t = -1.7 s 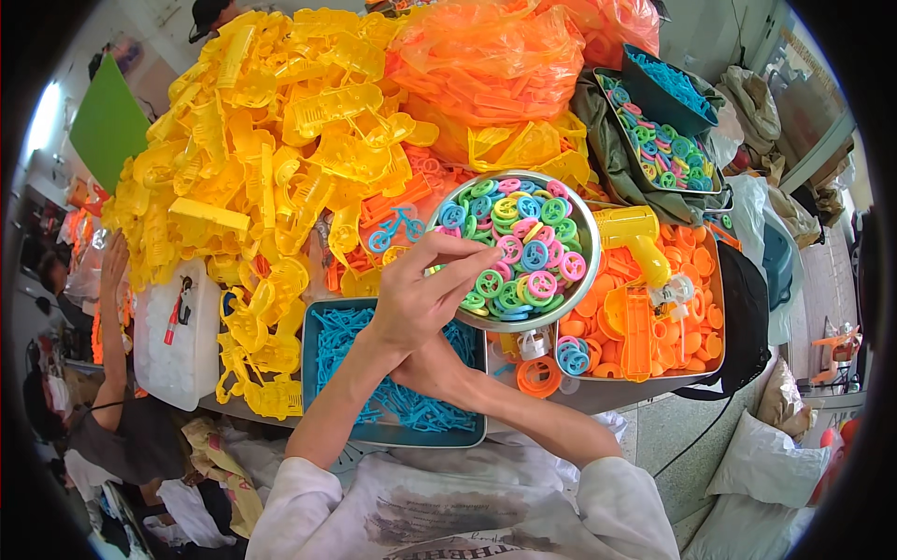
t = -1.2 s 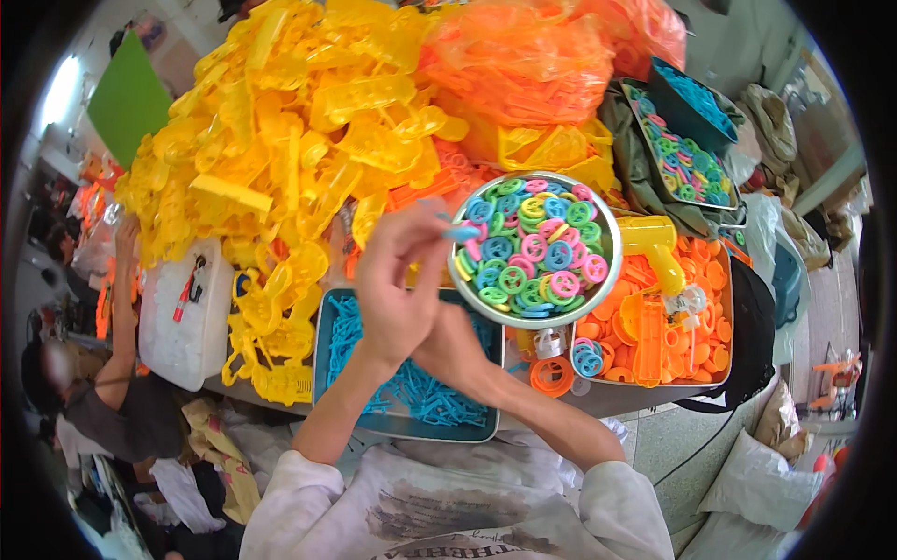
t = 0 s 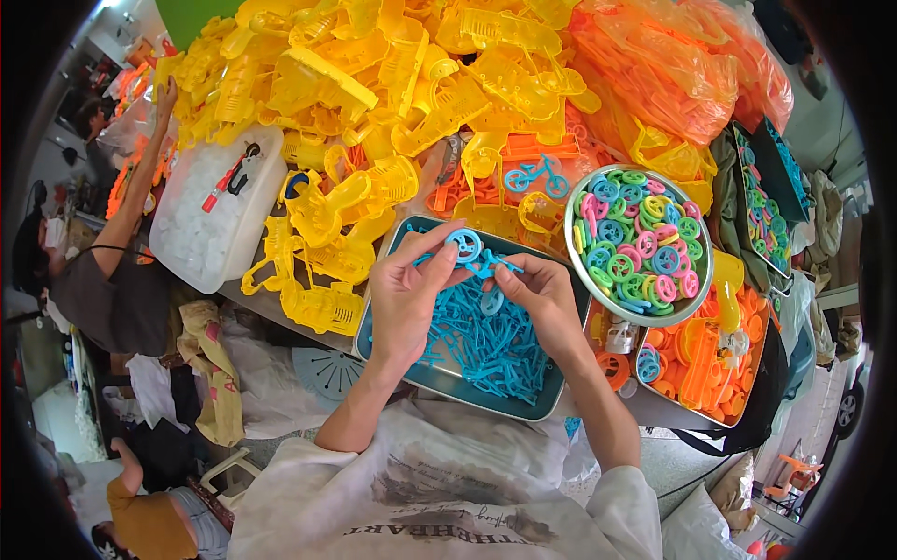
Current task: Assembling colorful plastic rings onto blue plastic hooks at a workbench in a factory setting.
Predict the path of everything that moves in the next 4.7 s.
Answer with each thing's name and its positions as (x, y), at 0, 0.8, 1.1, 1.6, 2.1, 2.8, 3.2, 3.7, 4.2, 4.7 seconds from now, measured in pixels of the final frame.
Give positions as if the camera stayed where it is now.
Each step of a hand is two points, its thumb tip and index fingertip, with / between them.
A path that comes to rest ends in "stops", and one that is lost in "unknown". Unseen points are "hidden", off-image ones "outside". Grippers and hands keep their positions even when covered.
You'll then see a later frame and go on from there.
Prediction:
blue toy bicycle frame with wheel: (489, 269) (507, 286) (507, 274) (506, 267) (504, 272) (484, 269) (487, 289) (486, 296) (531, 164) (533, 166)
blue plastic wheel: (464, 246) (508, 245) (501, 250) (492, 248) (494, 259) (461, 268) (460, 288) (458, 297) (505, 154) (513, 159)
left hand: (453, 250)/(458, 224) (500, 258)/(504, 217) (492, 258)/(497, 220) (483, 258)/(488, 228) (481, 264)/(488, 236) (448, 270)/(456, 255) (464, 295)/(449, 244) (463, 296)/(452, 279) (508, 158)/(502, 136) (447, 297)/(450, 274)
right hand: (495, 270)/(484, 270) (517, 267)/(489, 268) (515, 263)/(497, 267) (512, 261)/(497, 271) (510, 262)/(499, 276) (495, 277)/(503, 266) (500, 284)/(508, 277) (495, 290)/(503, 280) (471, 291)/(470, 283) (530, 259)/(501, 259)

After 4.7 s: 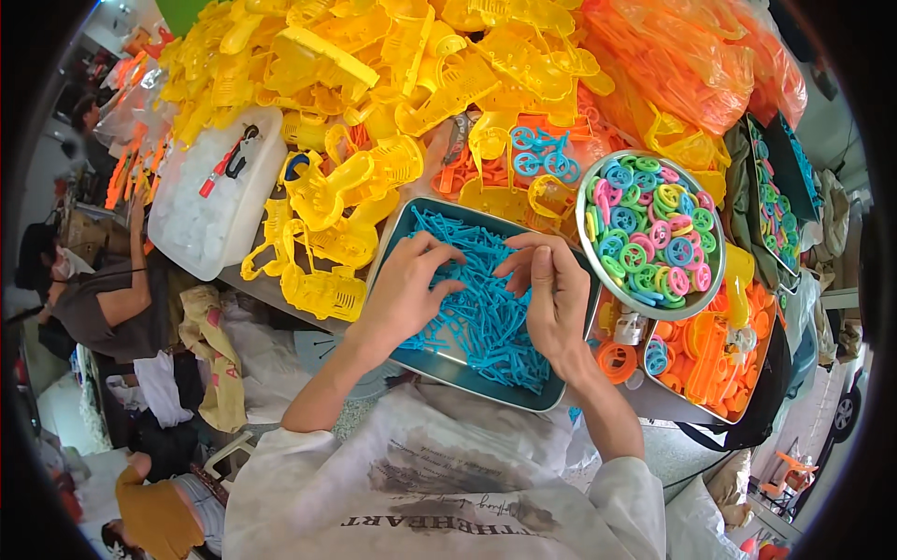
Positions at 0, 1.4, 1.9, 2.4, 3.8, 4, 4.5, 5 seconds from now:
blue forked plastic bicycle frame: hidden (485, 266) (478, 267) (477, 271) (642, 257) (630, 260) (554, 259) (504, 268)
left hand: (452, 280)/(456, 257) (413, 270)/(429, 250) (448, 271)/(457, 256) (450, 276)/(453, 248) (471, 330)/(486, 315) (491, 331)/(500, 321) (490, 327)/(497, 316) (422, 254)/(417, 237)
right hand: (541, 244)/(510, 242) (484, 274)/(487, 255) (478, 282)/(476, 266) (478, 290)/(476, 262) (642, 285)/(662, 266) (622, 281)/(648, 269) (566, 272)/(586, 268) (496, 279)/(502, 269)

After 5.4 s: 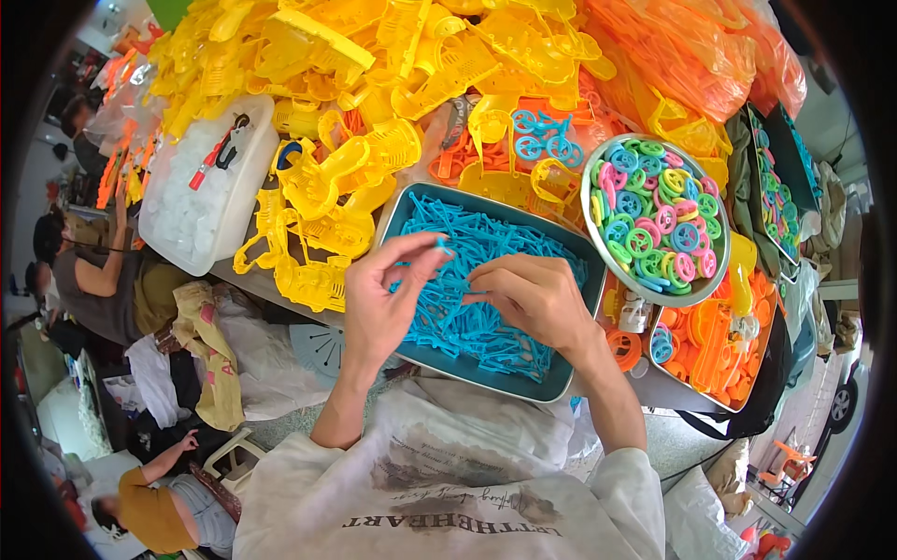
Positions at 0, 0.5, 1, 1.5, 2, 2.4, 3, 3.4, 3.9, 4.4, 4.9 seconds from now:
blue forked plastic bicycle frame: (491, 265) (473, 275) (476, 272) (476, 275) (477, 272) (478, 277) (486, 268) (488, 254) (515, 245) (516, 233) (505, 245)
small blue plastic pin: (443, 245) (467, 261) (468, 258) (469, 260) (467, 268) (469, 269) (480, 258) hidden hidden hidden hidden
left hand: (433, 256)/(435, 237) (455, 276)/(467, 253) (457, 274)/(470, 248) (457, 276)/(468, 250) (457, 270)/(465, 261) (461, 268)/(461, 274) (467, 261)/(468, 266) (457, 256)/(478, 248) (507, 332)/(515, 318) (497, 317)/(508, 293) (478, 266)/(484, 257)
right hand: (486, 297)/(483, 289) (494, 295)/(488, 285) (491, 291)/(490, 282) (488, 291)/(490, 281) (494, 285)/(489, 285) (499, 289)/(497, 289) (509, 279)/(504, 276) (498, 270)/(500, 246) (505, 252)/(510, 230) (510, 245)/(507, 222) (502, 249)/(499, 236)

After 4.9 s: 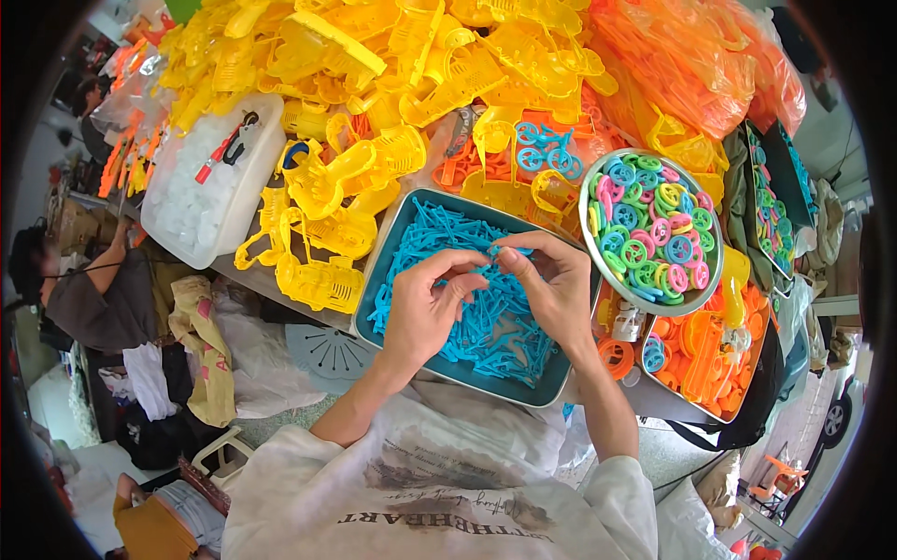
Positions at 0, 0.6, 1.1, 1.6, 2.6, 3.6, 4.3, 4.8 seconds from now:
blue forked plastic bicycle frame: (505, 252) (501, 260) (496, 273) (503, 258) (503, 243) (507, 235) (509, 240) (536, 243)
left hand: (477, 272)/(483, 264) (472, 277)/(484, 265) (478, 282)/(472, 261) (483, 282)/(476, 260) (475, 364)/(490, 360) (490, 351)/(513, 341) (498, 363)/(511, 353) (511, 353)/(522, 339)
right hand: (501, 256)/(498, 244) (499, 260)/(494, 255) (488, 280)/(491, 276) (491, 271)/(491, 257) (500, 242)/(493, 245) (509, 230)/(496, 232) (514, 234)/(498, 240) (552, 232)/(521, 240)

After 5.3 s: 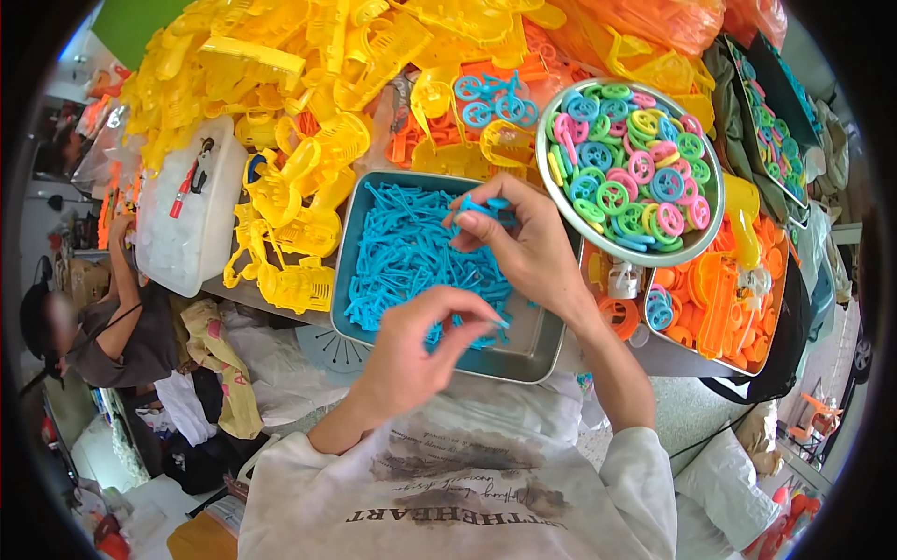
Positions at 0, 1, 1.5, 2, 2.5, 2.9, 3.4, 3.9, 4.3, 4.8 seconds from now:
blue forked plastic bicycle frame: (474, 209) (454, 256) (461, 261) (450, 231) (443, 257) (442, 268) (437, 229) (476, 225) (480, 214) (485, 200)
small blue plastic peg: (500, 323) (445, 246) (441, 250) (437, 253) (433, 256) (431, 266) (430, 223) hidden hidden hidden
left hand: (488, 324)/(487, 306) (432, 245)/(439, 235) (456, 295)/(461, 240) (454, 262)/(443, 197) (434, 268)/(460, 232) (426, 275)/(456, 241) (417, 230)/(426, 219) (489, 205)/(508, 171) (601, 205)/(604, 177) (440, 218)/(432, 211)
right hand: (463, 216)/(465, 211) (445, 268)/(455, 267) (447, 272)/(445, 260) (452, 242)/(447, 234) (462, 258)/(449, 257) (465, 261)/(447, 260) (454, 239)/(449, 244) (446, 239)/(447, 225) (455, 216)/(454, 199) (467, 205)/(462, 207)

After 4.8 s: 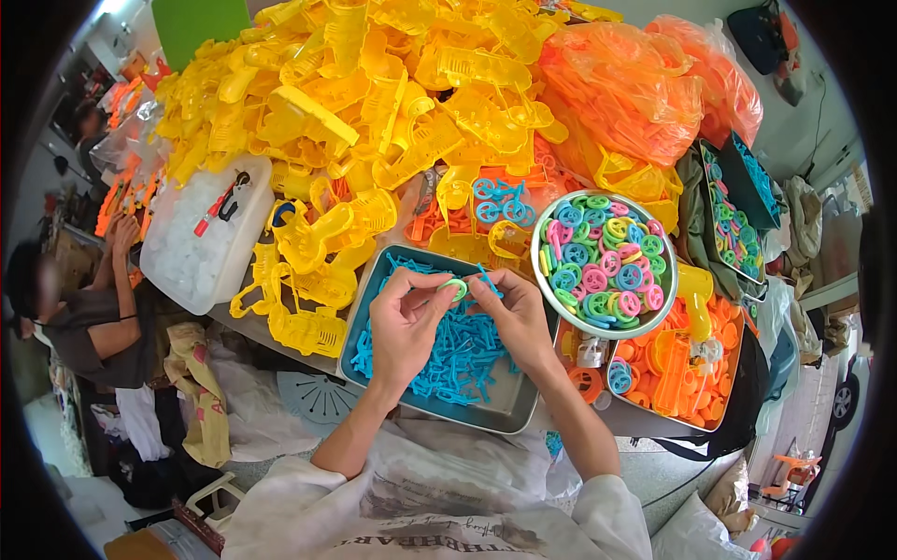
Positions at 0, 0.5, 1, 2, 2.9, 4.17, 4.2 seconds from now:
blue forked plastic bicycle frame: (486, 281) (482, 281) (486, 285) (470, 295) (476, 296) hidden hidden
green plastic wheel: (454, 290) (436, 284) (460, 294) (452, 288) (458, 291) hidden hidden
left hand: (452, 291)/(445, 284) (432, 281)/(430, 275) (458, 297)/(456, 287) (442, 286)/(447, 271) (451, 291)/(454, 276) (574, 273)/(567, 257) (580, 272)/(573, 257)
right hand: (473, 284)/(467, 285) (473, 287)/(468, 285) (474, 286)/(468, 290) (464, 304)/(472, 289) (475, 297)/(478, 287) (455, 312)/(448, 285) (459, 310)/(450, 284)

